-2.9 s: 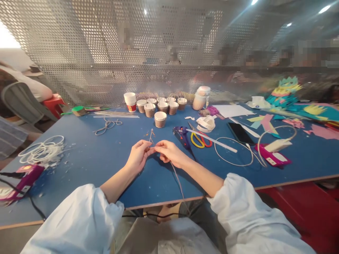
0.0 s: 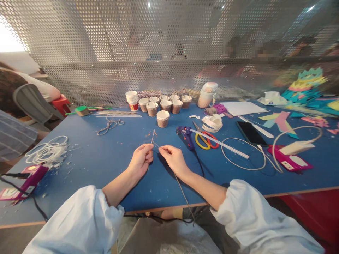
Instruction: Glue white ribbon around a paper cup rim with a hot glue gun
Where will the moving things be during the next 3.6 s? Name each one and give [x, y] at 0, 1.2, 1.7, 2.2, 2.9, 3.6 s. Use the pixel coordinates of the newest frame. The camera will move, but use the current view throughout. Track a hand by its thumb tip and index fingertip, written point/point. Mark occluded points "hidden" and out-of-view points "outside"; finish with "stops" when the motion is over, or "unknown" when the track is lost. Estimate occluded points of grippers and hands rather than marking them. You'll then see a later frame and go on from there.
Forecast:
right hand: [160, 148]/[157, 151] [160, 148]/[157, 150] [159, 150]/[156, 151] [159, 150]/[156, 151] [159, 149]/[156, 151] [159, 154]/[159, 160]

